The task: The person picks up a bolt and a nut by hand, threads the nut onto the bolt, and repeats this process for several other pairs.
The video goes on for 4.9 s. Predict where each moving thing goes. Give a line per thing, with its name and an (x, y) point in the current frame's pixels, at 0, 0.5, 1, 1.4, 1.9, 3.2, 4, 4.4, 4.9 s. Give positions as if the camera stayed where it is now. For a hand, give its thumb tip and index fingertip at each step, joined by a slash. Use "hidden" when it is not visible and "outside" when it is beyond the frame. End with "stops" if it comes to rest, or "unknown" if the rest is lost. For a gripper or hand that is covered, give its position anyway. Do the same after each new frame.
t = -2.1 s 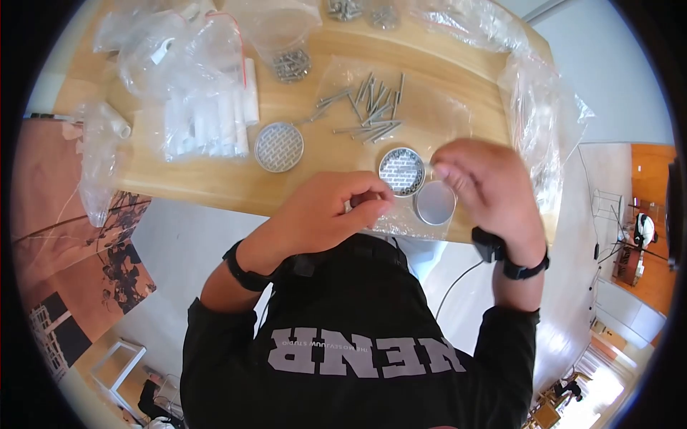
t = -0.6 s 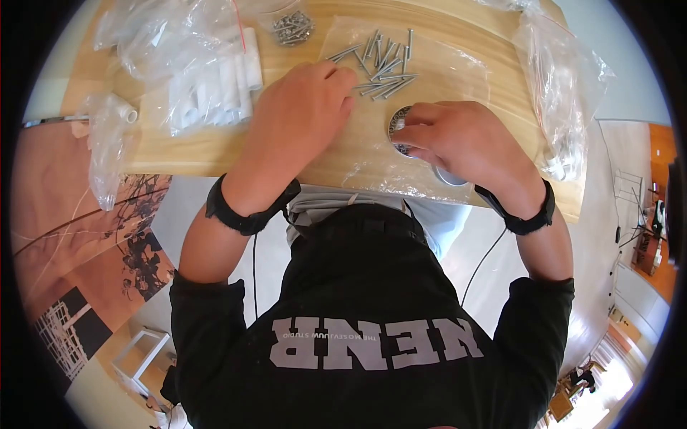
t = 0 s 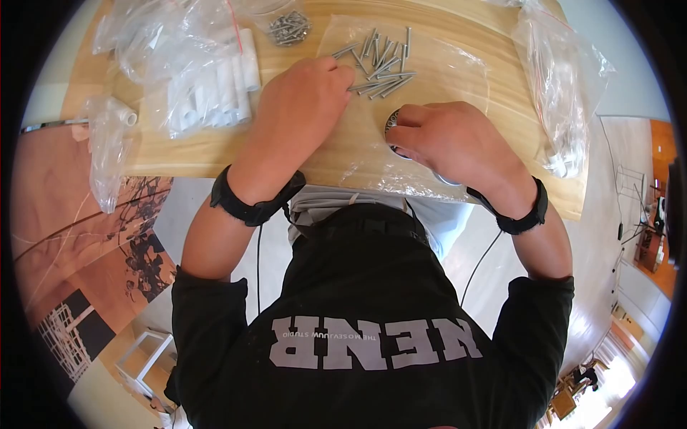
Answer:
long silver bolt: (366, 86) (375, 108) (385, 137) (410, 155) (420, 161) (429, 167) stops
small silver hex nut: hidden hidden (421, 128) (439, 146) (446, 156) (458, 158) (460, 159) (457, 160) (454, 161)
left hand: (341, 93)/(340, 85) (334, 105)/(333, 99) (357, 142)/(361, 132) (376, 162)/(382, 150) (382, 169)/(390, 156) (394, 177)/(401, 167) stops
right hand: (412, 148)/(406, 139) (417, 133)/(417, 128) (428, 134)/(429, 125) (438, 150)/(443, 141) (444, 159)/(451, 151) (450, 163)/(459, 155) stops

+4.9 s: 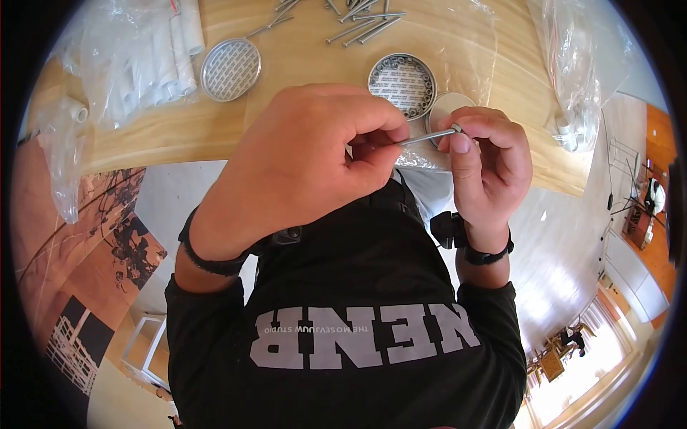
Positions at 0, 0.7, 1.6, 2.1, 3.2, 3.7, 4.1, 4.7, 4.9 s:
long silver bolt: (425, 136) (427, 140) (418, 142) hidden (415, 140) (417, 141) (420, 151) (423, 156) (425, 158)
small silver hex nut: (456, 129) (456, 132) (436, 140) hidden hidden hidden hidden (446, 154) (445, 158)
right hand: (447, 134)/(460, 123) (446, 140)/(463, 130) (431, 147)/(431, 130) (441, 144)/(439, 127) (434, 148)/(436, 126) (435, 149)/(435, 129) (438, 160)/(435, 142) (443, 164)/(445, 140) (438, 167)/(443, 151)

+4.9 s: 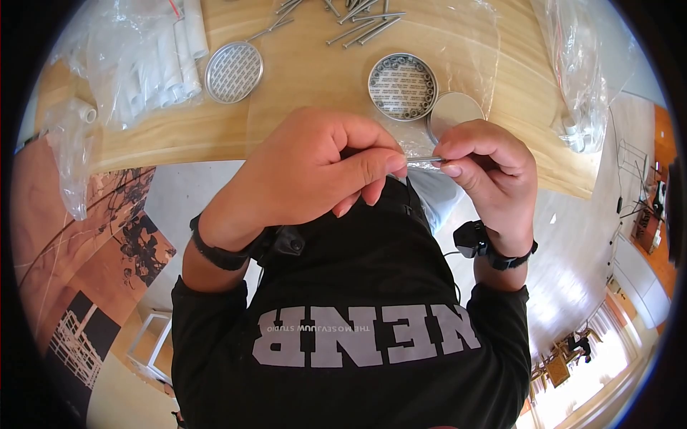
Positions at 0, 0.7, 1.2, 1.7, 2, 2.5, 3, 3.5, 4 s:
long silver bolt: (423, 160) (431, 164) (440, 157) (441, 163) (439, 159) (437, 166) (438, 170) hidden hidden
small silver hex nut: (444, 160) (455, 162) (462, 156) (459, 164) (450, 161) (438, 166) (433, 169) hidden hidden
left hand: (395, 159)/(395, 176) (404, 161)/(404, 176) (408, 158)/(409, 168) (409, 158)/(410, 168) (403, 158)/(406, 166) (402, 163)/(405, 170) (409, 164)/(414, 170) (341, 137)/(358, 135) (263, 178)/(276, 176)
right hand: (437, 169)/(442, 152) (437, 167)/(446, 159) (548, 181)/(473, 132) (575, 212)/(466, 155) (586, 196)/(472, 156) (543, 197)/(458, 169) (439, 178)/(443, 164) outside unknown

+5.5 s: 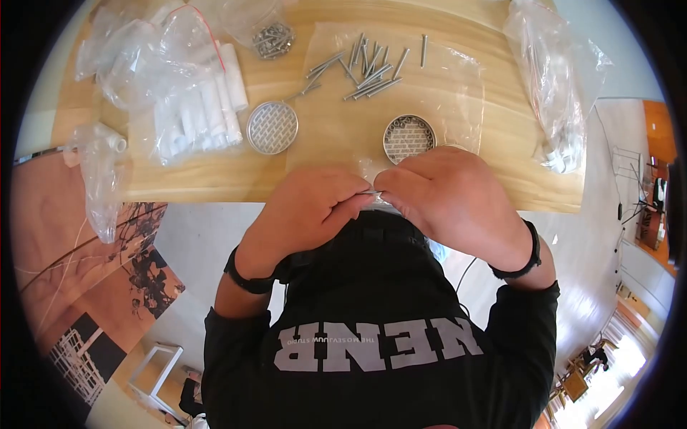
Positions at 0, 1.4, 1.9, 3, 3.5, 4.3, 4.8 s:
long silver bolt: (371, 193) (354, 169) (353, 170) (353, 170) (355, 170) (355, 169) (379, 182)
left hand: (367, 200)/(366, 195) (341, 183)/(344, 187) (341, 182)/(343, 188) (340, 181)/(341, 189) (340, 182)/(341, 189) (339, 181)/(340, 187) (364, 194)/(361, 198)
right hand: (407, 196)/(406, 189) (418, 147)/(417, 139) (430, 140)/(417, 123) (433, 142)/(425, 126) (431, 143)/(424, 127) (425, 128)/(429, 123) (417, 170)/(413, 156)

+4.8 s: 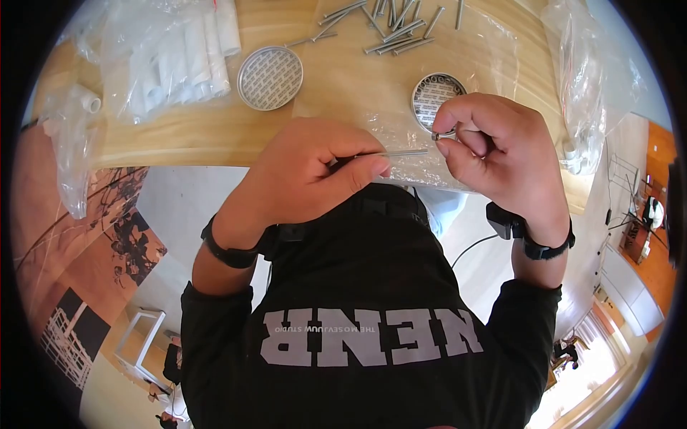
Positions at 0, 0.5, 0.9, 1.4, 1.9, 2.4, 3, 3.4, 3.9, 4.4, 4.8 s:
long silver bolt: (399, 153) (429, 167) (442, 172) (447, 175) (459, 175) (461, 179) (455, 174) (458, 180) (460, 189) (459, 183) hidden
small silver hex nut: (436, 136) (458, 169) (469, 174) (473, 178) (480, 180) (484, 185) (467, 177) (467, 184) (465, 191) (451, 182) hidden
left hand: (381, 167)/(374, 170) (407, 179)/(395, 181) (419, 183)/(408, 185) (424, 179)/(418, 178) (436, 184)/(430, 178) (442, 182)/(433, 181) (431, 179)/(428, 178) (432, 183)/(430, 181) (439, 191)/(432, 188) (435, 186)/(424, 186) (368, 174)/(371, 176)
right hand: (445, 146)/(446, 130) (453, 178)/(465, 161) (458, 182)/(470, 170) (462, 178)/(472, 168) (555, 219)/(487, 158) (556, 243)/(475, 171) (579, 218)/(493, 156) (561, 201)/(483, 192) (527, 224)/(470, 191) (456, 194)/(458, 174) outside

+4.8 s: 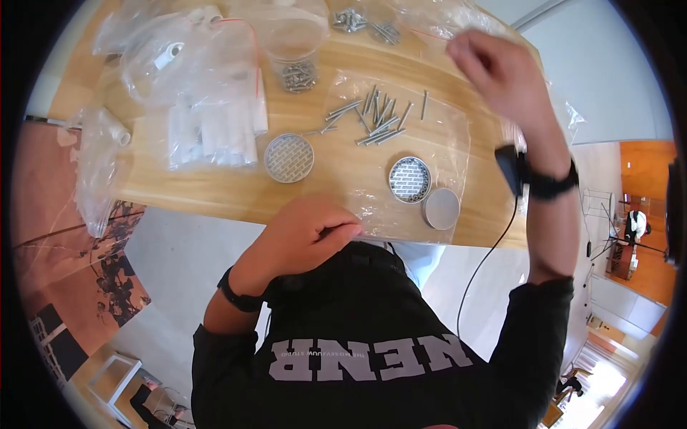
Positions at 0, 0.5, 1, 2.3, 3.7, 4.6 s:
long silver bolt: hidden hidden hidden (381, 125) (371, 160) (362, 180)
left hand: (356, 230)/(358, 232) (309, 244)/(314, 243) (370, 149)/(365, 142) (366, 128)/(361, 121) (353, 163)/(350, 156) (346, 185)/(344, 178)
right hand: (454, 74)/(455, 72) outside (433, 189)/(426, 179) (401, 188)/(403, 184) (391, 182)/(392, 178) (407, 179)/(406, 170)

